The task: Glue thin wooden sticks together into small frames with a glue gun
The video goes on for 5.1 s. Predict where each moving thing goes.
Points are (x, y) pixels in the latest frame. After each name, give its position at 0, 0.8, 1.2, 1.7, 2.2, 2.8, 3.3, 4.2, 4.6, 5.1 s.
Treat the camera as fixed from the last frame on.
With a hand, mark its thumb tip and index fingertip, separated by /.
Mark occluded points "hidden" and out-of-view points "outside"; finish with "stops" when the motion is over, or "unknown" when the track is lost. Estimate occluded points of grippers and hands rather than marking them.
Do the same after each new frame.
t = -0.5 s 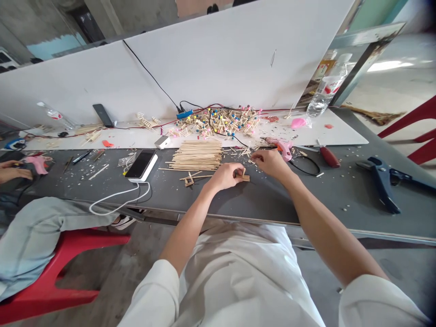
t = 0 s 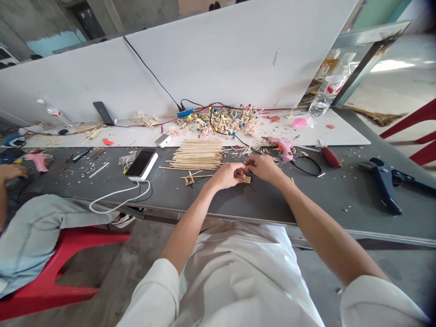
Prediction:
small wooden stick panel with a projecting stick: (245, 179) (243, 170) (241, 168) (238, 166) (238, 166) (238, 164) (243, 161) (245, 160) (244, 161) (241, 171)
left hand: (245, 182)/(247, 174) (242, 173)/(241, 171) (241, 169)/(240, 166) (238, 168)/(237, 166) (237, 167)/(236, 166) (237, 166)/(238, 162) (239, 161)/(238, 159) (228, 155)/(229, 160) (233, 157)/(230, 167) (232, 166)/(236, 165)
right hand: (250, 167)/(246, 166) (252, 169)/(241, 166) (241, 169)/(239, 169) (251, 151)/(255, 156) (267, 145)/(268, 140) (242, 162)/(241, 160) (244, 157)/(244, 161) (245, 160)/(248, 159) (245, 161)/(247, 160) (246, 167)/(246, 169)

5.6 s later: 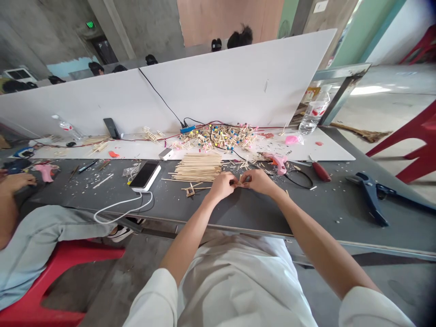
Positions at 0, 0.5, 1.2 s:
left hand: (235, 184)/(238, 185) (235, 185)/(239, 183) (205, 183)/(206, 174)

